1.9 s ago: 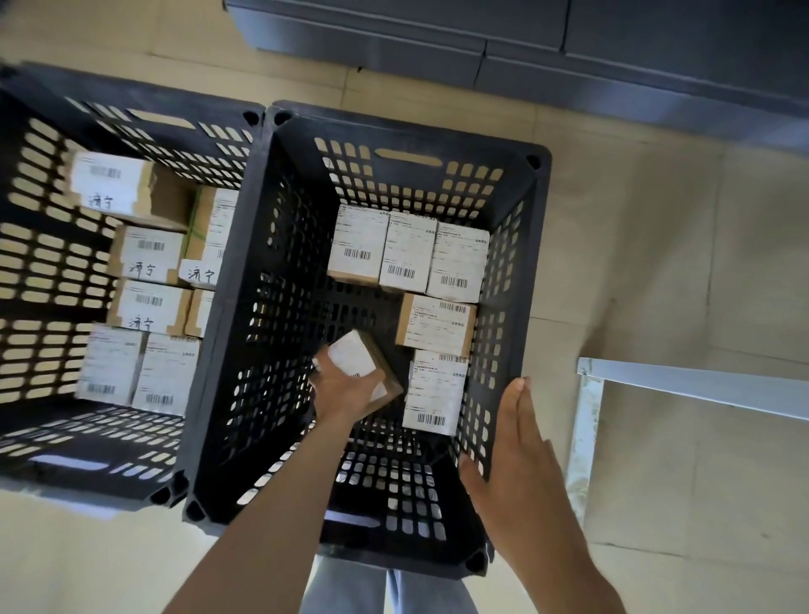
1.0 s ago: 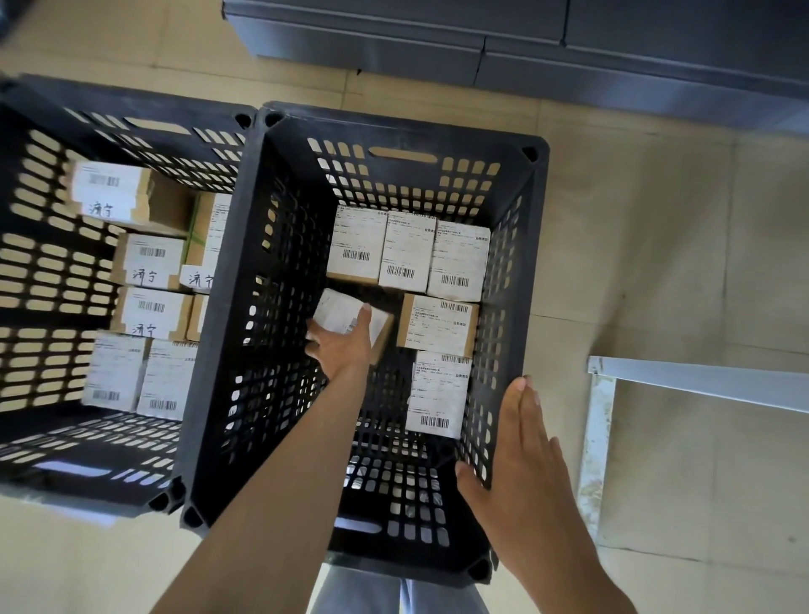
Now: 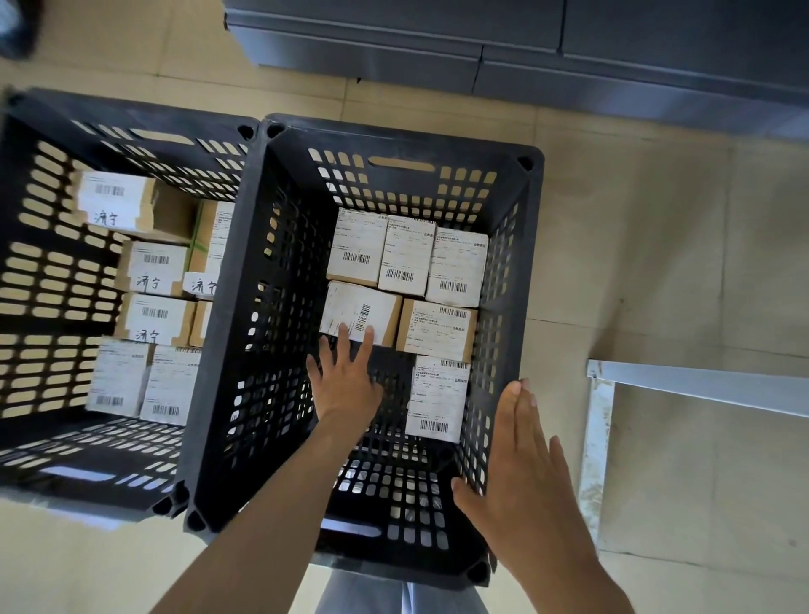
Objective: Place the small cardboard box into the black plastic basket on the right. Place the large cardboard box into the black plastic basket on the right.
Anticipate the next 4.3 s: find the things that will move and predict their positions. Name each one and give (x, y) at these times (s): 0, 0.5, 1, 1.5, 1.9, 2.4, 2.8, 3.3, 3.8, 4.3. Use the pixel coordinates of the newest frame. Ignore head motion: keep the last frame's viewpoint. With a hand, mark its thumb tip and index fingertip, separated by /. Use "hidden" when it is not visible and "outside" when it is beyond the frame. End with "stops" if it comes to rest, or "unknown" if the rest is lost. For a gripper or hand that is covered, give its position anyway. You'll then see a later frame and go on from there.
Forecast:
left hand: (377, 381)/(366, 323) (364, 396)/(358, 326) outside/(179, 512) unknown
right hand: (450, 461)/(527, 380) (472, 482)/(516, 373) outside unknown

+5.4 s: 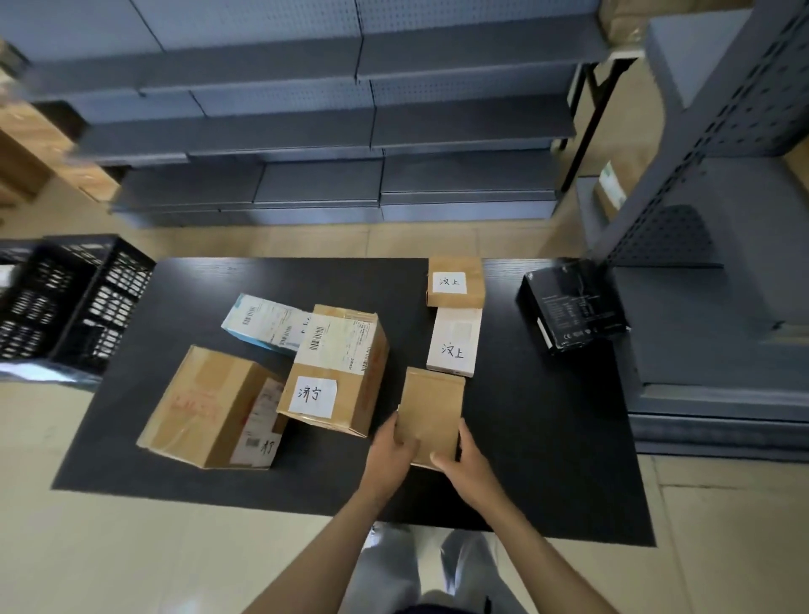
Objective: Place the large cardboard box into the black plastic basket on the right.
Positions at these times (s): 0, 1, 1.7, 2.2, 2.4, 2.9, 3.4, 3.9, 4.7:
large oblong cardboard box: (430, 415) (438, 369) (427, 371) (429, 361) (425, 361) (398, 354) (382, 368) (370, 384) (481, 383)
left hand: (416, 436)/(397, 411) (415, 384)/(408, 348) (407, 399)/(401, 356) (418, 393)/(413, 353) (418, 393)/(403, 348) (415, 384)/(370, 338) (393, 404)/(361, 353) (356, 424)/(324, 374) (454, 435)/(431, 384)
right hand: (430, 455)/(457, 417) (437, 410)/(478, 367) (455, 365)/(448, 364) (474, 359)/(451, 360) (472, 357)/(453, 355) (426, 395)/(430, 362) (408, 412)/(421, 375) (394, 435)/(408, 392) (503, 438)/(526, 389)

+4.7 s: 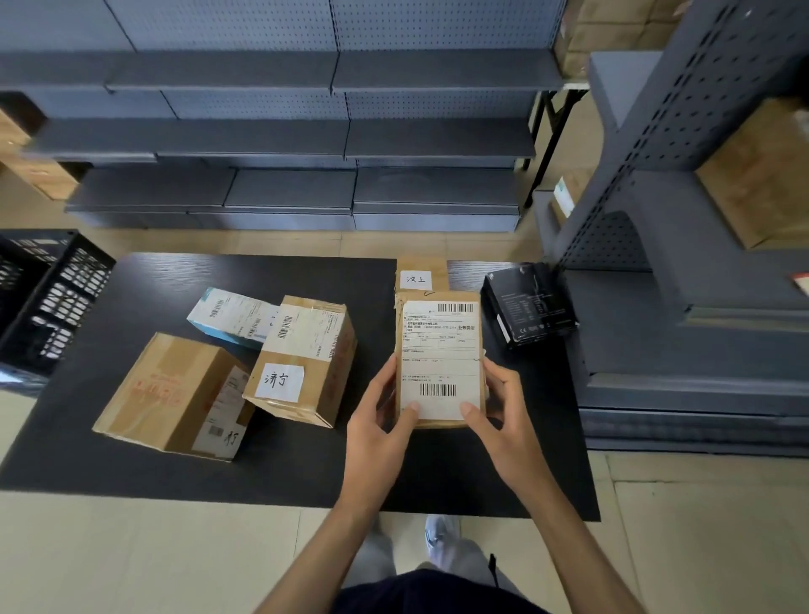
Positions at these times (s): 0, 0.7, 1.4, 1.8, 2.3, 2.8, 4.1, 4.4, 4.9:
large oblong cardboard box: (440, 358) (314, 398) outside outside outside outside outside outside outside
left hand: (414, 405)/(393, 358) (295, 461)/(263, 422) outside outside outside outside outside outside outside
right hand: (458, 405)/(479, 362) (351, 452)/(360, 383) outside outside outside outside outside outside outside

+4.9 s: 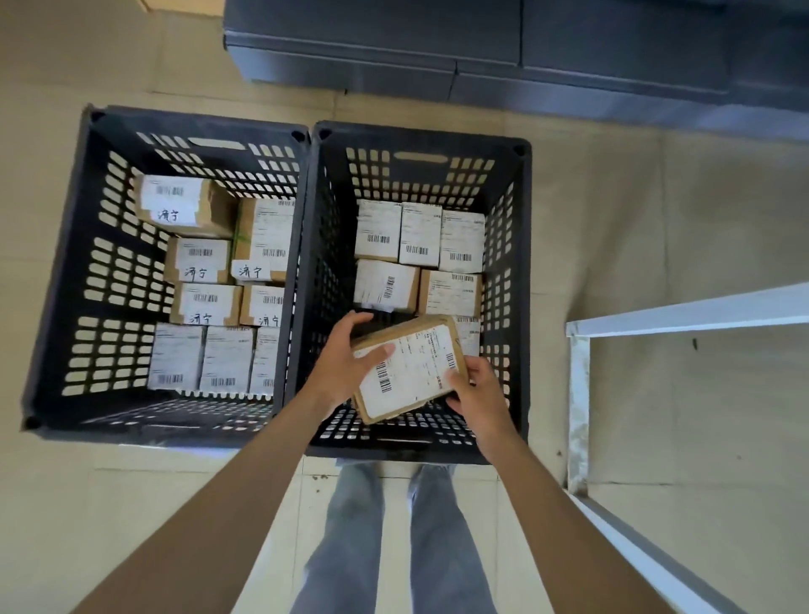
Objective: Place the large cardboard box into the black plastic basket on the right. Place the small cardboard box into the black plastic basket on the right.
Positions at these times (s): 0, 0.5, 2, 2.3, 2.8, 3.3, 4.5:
large oblong cardboard box: (407, 368) (395, 345) (396, 342) (396, 342) (396, 342) hidden hidden
left hand: (389, 348)/(373, 316) (382, 337)/(368, 312) (373, 396)/(389, 337) (378, 386)/(385, 337) (446, 440)/(450, 368) outside/(764, 508) unknown
right hand: (450, 372)/(453, 363) (418, 377)/(431, 353) (449, 394)/(435, 346) (446, 366)/(445, 320) (624, 422)/(614, 348) outside unknown

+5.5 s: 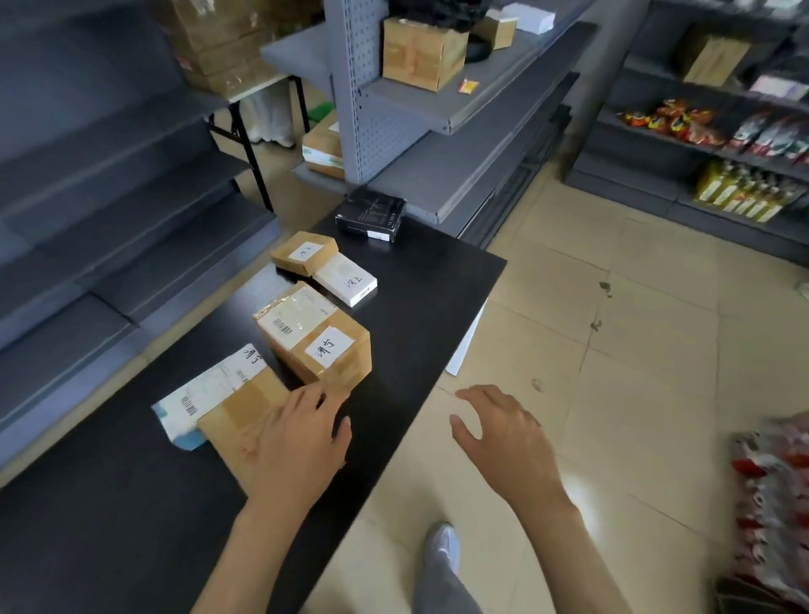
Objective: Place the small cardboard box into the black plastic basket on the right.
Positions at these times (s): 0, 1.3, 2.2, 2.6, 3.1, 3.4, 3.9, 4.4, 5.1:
small flat square cardboard box: (303, 253) (303, 253) (303, 241) (321, 225) (332, 246) (334, 279) (348, 281) (345, 296) (341, 310)
left hand: (346, 415)/(345, 386) (320, 263)/(309, 254) (328, 247)/(305, 248) (343, 233)/(317, 234) (341, 257)/(320, 259) (343, 293)/(313, 303) (394, 294)/(348, 284) (394, 311)/(358, 283) (350, 339)/(321, 337)
right hand: (455, 417)/(461, 396) (365, 240)/(357, 237) (331, 223)/(326, 223) (358, 210)/(351, 208) (376, 227)/(367, 225) (387, 261)/(372, 250) (377, 281)/(355, 267) (384, 298)/(368, 278) (396, 296)/(374, 277)

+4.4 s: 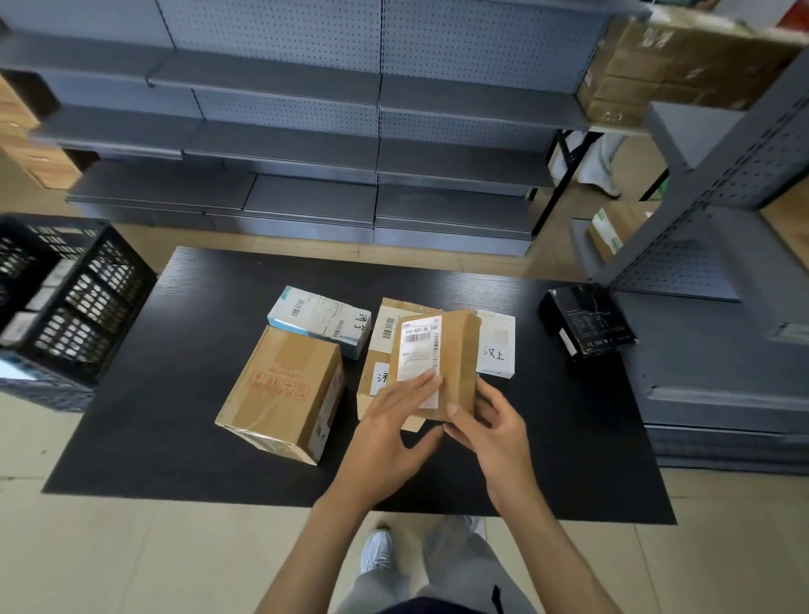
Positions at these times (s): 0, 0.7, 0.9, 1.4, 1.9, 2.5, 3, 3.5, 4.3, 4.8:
small flat square cardboard box: (434, 365) (419, 371) (430, 367) (492, 348) (441, 340) (115, 509) outside outside outside outside
left hand: (443, 430)/(439, 372) (381, 404)/(370, 373) (389, 403)/(379, 369) (455, 378)/(438, 349) (406, 394)/(383, 370) (115, 584)/(81, 562) outside outside outside outside
right hand: (448, 409)/(464, 376) (462, 420)/(469, 381) (470, 419)/(478, 378) (530, 388)/(531, 357) (507, 358)/(493, 339) (279, 433)/(262, 409) (58, 511)/(48, 494) outside outside outside

